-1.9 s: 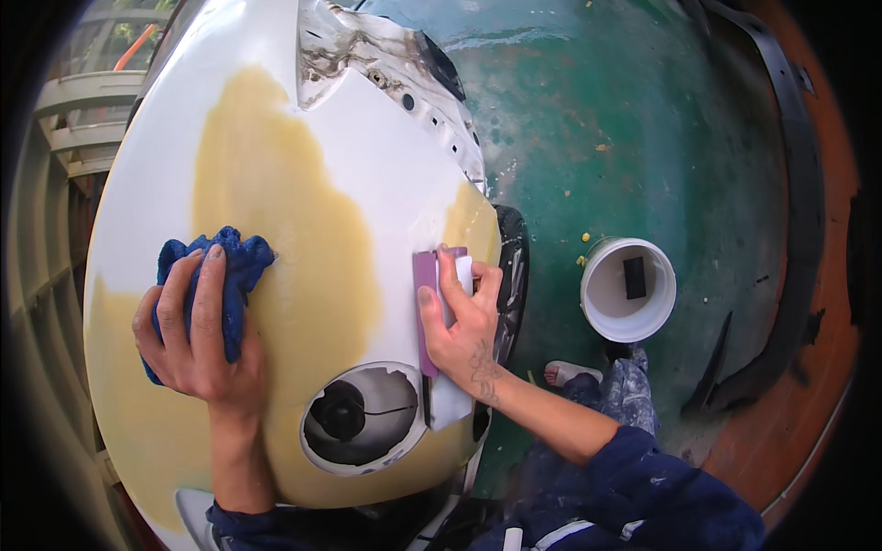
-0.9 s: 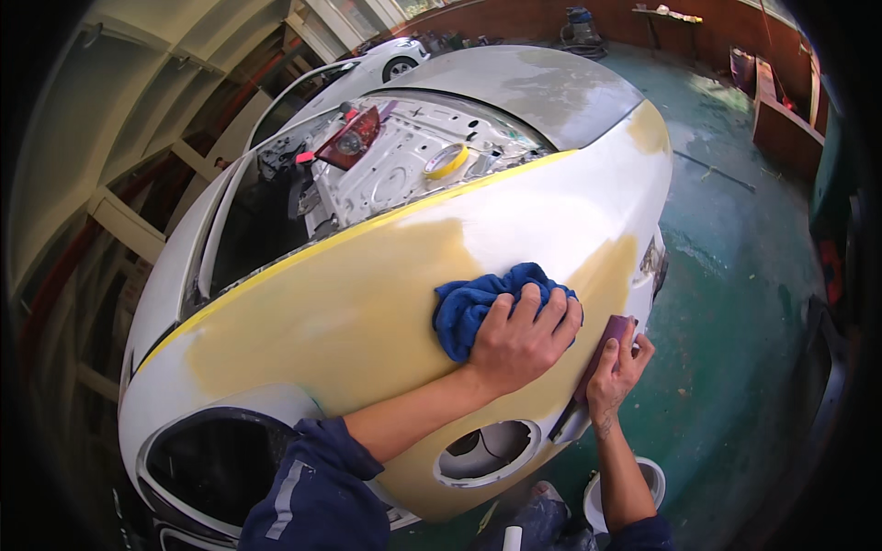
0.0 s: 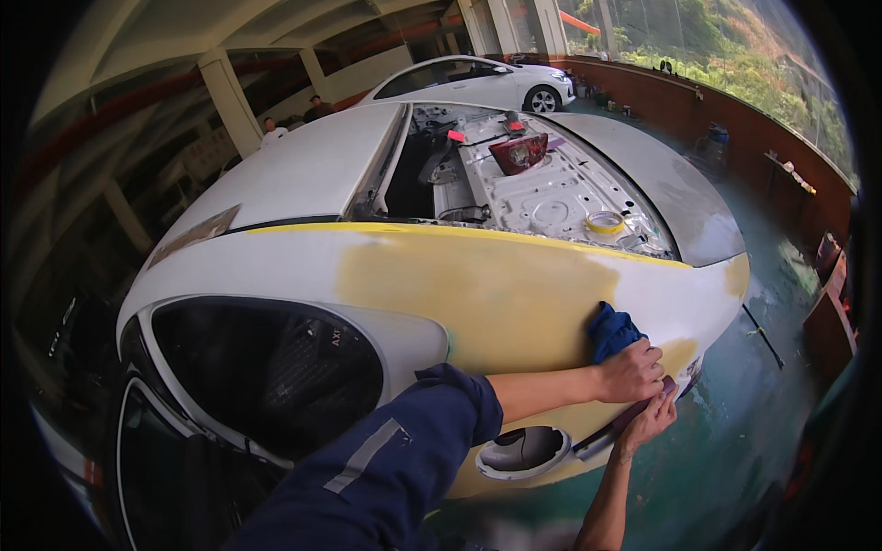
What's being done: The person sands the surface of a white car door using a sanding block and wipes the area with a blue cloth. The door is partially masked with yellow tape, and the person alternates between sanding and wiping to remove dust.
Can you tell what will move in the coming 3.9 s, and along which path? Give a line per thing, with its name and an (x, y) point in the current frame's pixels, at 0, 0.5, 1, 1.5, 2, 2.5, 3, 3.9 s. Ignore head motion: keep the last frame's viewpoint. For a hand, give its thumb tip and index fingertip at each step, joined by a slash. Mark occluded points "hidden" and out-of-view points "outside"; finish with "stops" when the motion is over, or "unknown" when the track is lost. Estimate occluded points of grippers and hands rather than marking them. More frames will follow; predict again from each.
blue cloth: (612, 335) (585, 326) (595, 322) (602, 320) (595, 323) (587, 328) (587, 328) (580, 329)
sanding block with purple sandpaper: (630, 417) (609, 421) (593, 430) (640, 410) (629, 413) (604, 429) (645, 413) (594, 436)
left hand: (648, 388)/(644, 382) (581, 369)/(610, 362) (582, 379)/(608, 367) (593, 375)/(619, 362) (581, 380)/(616, 366) (573, 384)/(608, 370) stops
right hand: (661, 397)/(673, 388) (640, 406)/(656, 397) (627, 410)/(644, 402) (667, 390)/(677, 384) (658, 396)/(669, 391) (641, 405)/(654, 399) (668, 395)/(675, 385) (630, 416)/(647, 408)

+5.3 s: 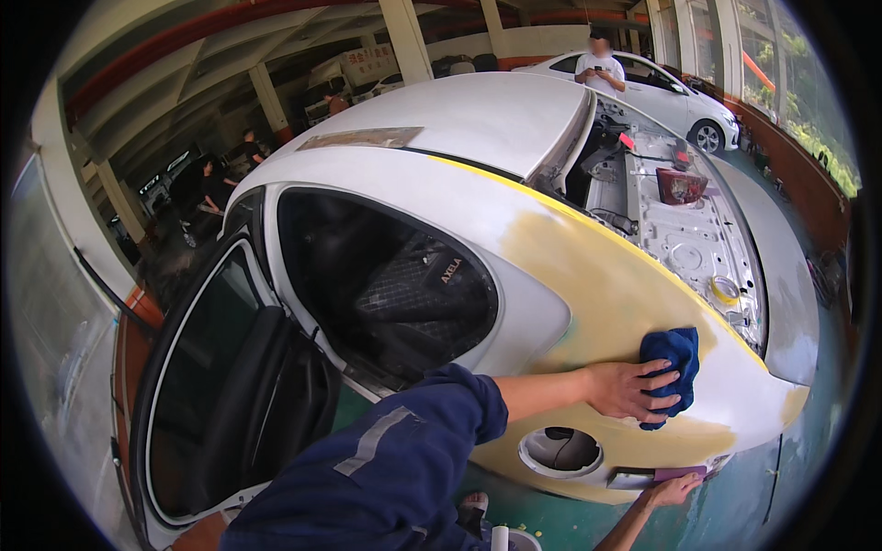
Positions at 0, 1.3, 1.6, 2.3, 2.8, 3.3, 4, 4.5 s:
sanding block with purple sandpaper: (661, 477) (612, 472) (624, 472) (638, 478) (617, 474) (636, 478) (622, 475) (644, 480)
right hand: (693, 475)/(697, 473) (650, 473)/(661, 478) (657, 473)/(667, 478) (672, 479)/(675, 479) (650, 473)/(660, 476) (672, 475)/(678, 471) (661, 474)/(667, 473) (679, 480)/(679, 477)

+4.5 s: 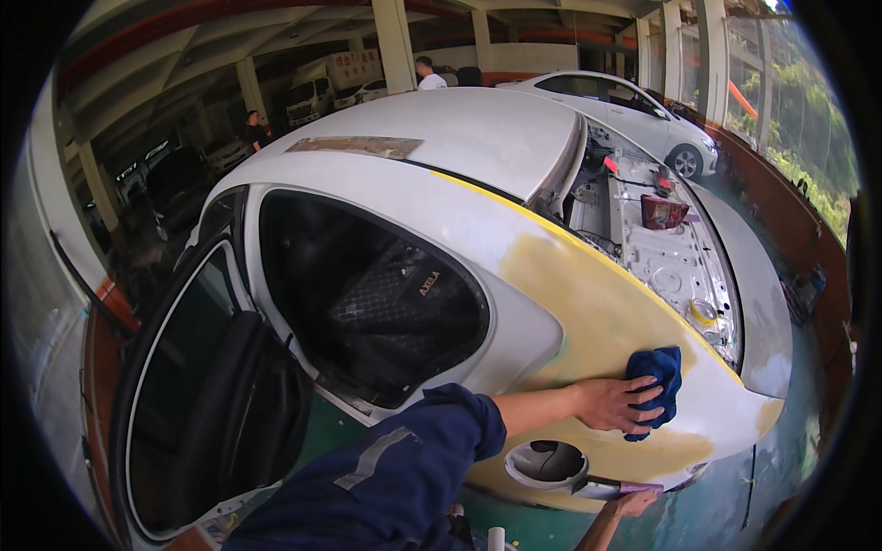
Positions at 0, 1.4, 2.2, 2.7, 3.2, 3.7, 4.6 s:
blue cloth: (653, 387) (619, 353) stops
sanding block with purple sandpaper: (623, 489) (604, 482) (615, 488) (624, 492) (590, 486) (614, 492) (596, 486)
left hand: (619, 427)/(647, 427) (601, 397)/(617, 395) (597, 403)/(616, 398) stops
right hand: (658, 488)/(657, 486) (640, 479)/(647, 483) (652, 485)/(659, 485) (649, 491)/(651, 495) (628, 484)/(632, 490) (644, 491)/(648, 495) (635, 487)/(637, 491)

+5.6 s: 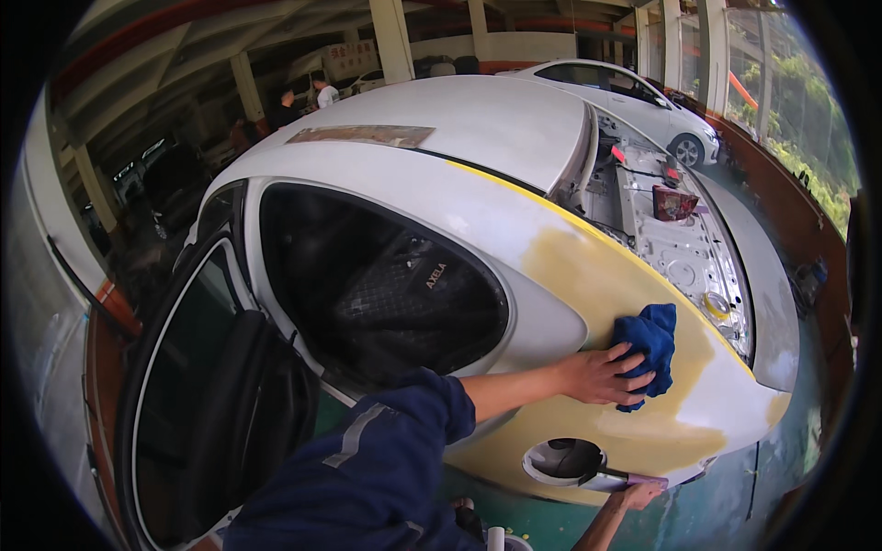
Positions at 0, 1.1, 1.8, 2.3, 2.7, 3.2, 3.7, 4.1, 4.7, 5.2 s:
blue cloth: (645, 351) (648, 353) (645, 353) (644, 353) (643, 351) (628, 343) (682, 376) (701, 357) (695, 306) (692, 307)
sanding block with purple sandpaper: (627, 481) (633, 482) (632, 483) (614, 478) (602, 472) (583, 475) (609, 474) (641, 468) (652, 470) (650, 460)
left hand: (618, 399)/(641, 395) (620, 399)/(642, 396) (620, 398)/(642, 395) (611, 399)/(636, 395) (614, 397)/(639, 394) (617, 405)/(625, 392) (665, 427)/(663, 423) (681, 386)/(697, 372) (663, 320)/(715, 282) (664, 320)/(715, 285)
right hand: (655, 480)/(653, 480) (662, 482)/(658, 484) (664, 482)/(664, 484) (648, 479)/(648, 483) (640, 467)/(647, 475) (619, 474)/(631, 478) (631, 465)/(646, 470) (667, 462)/(676, 467) (674, 461)/(684, 465) (684, 451)/(695, 454)

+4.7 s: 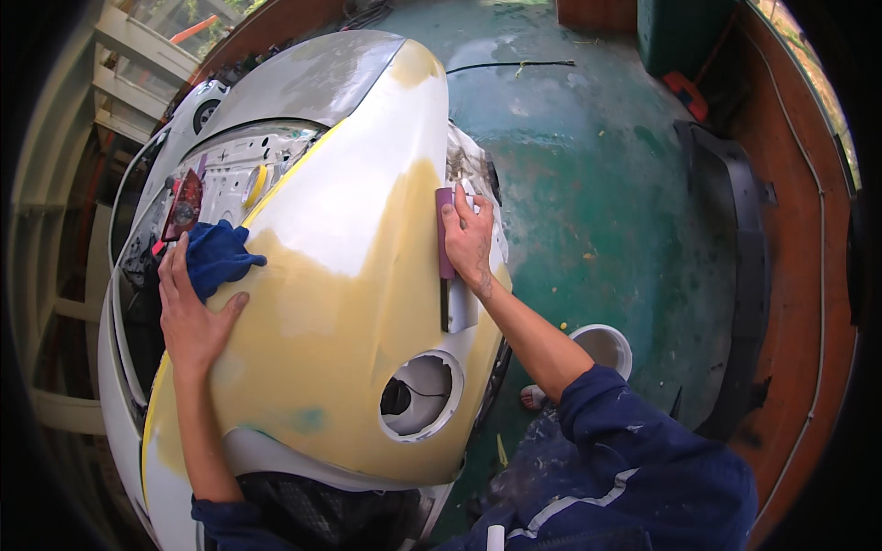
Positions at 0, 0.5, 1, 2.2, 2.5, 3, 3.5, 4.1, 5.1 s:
sanding block with purple sandpaper: (455, 256) (436, 268) (439, 257) (457, 225) (456, 256) (462, 231) (452, 240) (454, 279) (445, 276)
left hand: (237, 300)/(184, 236) (237, 298)/(188, 236) (234, 306)/(186, 246) (235, 297)/(190, 242) (228, 299)/(187, 247) (228, 294)/(189, 242) (226, 292)/(188, 242) (223, 291)/(185, 242) (223, 282)/(186, 235)
right hand: (445, 228)/(457, 205) (431, 218)/(441, 194) (425, 202)/(433, 179) (445, 173)/(450, 154) (441, 210)/(446, 186) (446, 189)/(453, 169) (444, 201)/(452, 180) (437, 234)/(445, 211) (429, 250)/(448, 223)

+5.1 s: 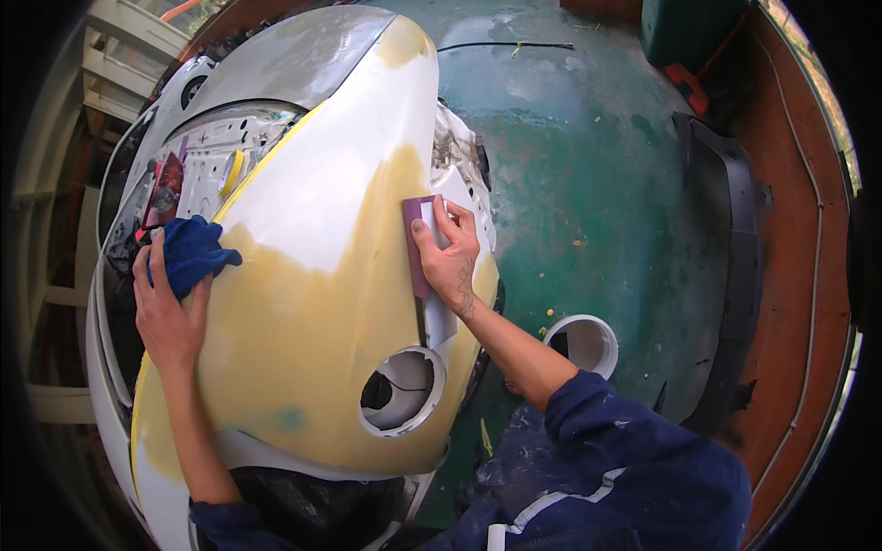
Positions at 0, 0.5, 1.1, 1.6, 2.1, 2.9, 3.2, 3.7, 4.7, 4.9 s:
sanding block with purple sandpaper: (430, 267) (423, 306) (429, 335) (452, 262) (448, 308) (448, 292) (448, 296) (447, 313) (432, 337) (431, 334)
right hand: (414, 240)/(435, 211) (412, 268)/(432, 237) (419, 294)/(436, 266) (448, 236)/(463, 215) (438, 282)/(453, 255) (441, 265)/(458, 243) (438, 267)/(455, 243) (439, 278)/(456, 254) (415, 318)/(428, 287) (416, 315)/(430, 283)

